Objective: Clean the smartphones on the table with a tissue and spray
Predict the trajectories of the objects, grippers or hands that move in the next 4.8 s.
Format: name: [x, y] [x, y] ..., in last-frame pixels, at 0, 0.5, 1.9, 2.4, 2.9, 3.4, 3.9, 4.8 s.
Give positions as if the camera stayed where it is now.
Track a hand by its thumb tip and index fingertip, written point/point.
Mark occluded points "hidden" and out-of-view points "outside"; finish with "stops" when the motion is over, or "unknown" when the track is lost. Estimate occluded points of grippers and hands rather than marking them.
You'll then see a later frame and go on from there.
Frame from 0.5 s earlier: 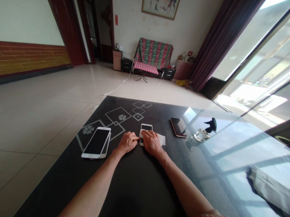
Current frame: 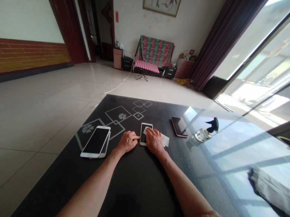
white tissue: [161, 139] [160, 136] [159, 135] [162, 135] [160, 132] [160, 131] [160, 131] [159, 125]
left hand: [135, 139]/[142, 138] [135, 139]/[141, 139] [136, 139]/[141, 138] [141, 144]/[141, 139] stops
right hand: [147, 134]/[145, 130] [146, 133]/[142, 129] [145, 134]/[141, 130] [148, 132]/[145, 128] [145, 130]/[142, 128] [145, 129]/[142, 127] [145, 126]/[142, 125] [143, 124]/[142, 125]

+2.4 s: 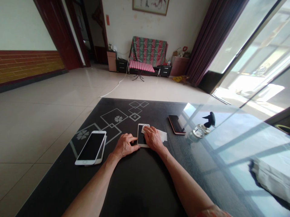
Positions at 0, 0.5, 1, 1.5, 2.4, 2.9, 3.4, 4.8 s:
white tissue: [159, 134] [157, 131] [157, 131] [157, 130] [155, 125] [156, 125] [156, 126] [156, 128]
right hand: [145, 133]/[142, 129] [142, 131]/[138, 130] [142, 130]/[139, 128] [142, 127]/[139, 126] [140, 125]/[138, 126] [140, 125]/[138, 126] [140, 125]/[138, 125] [139, 133]/[138, 133]

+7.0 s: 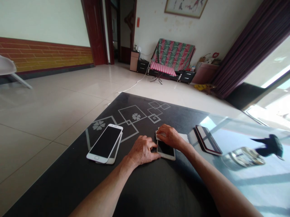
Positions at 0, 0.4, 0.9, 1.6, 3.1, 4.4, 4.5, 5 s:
right hand: [159, 135]/[157, 134] [161, 132]/[159, 132] [161, 129]/[159, 130] [160, 129]/[159, 130] [166, 128]/[164, 128] [166, 128]/[165, 129] [170, 130]/[168, 131] [167, 128]/[165, 129]

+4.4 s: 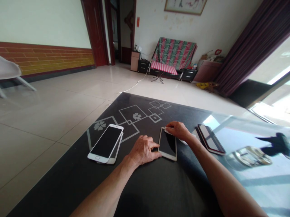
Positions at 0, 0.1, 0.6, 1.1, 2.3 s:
white tissue: [185, 137] [185, 139] [183, 142] [192, 146] [181, 136]
right hand: [167, 128]/[166, 128] [171, 129]/[170, 130] [168, 128]/[166, 128] [179, 132]/[179, 135] [164, 125]/[162, 126]

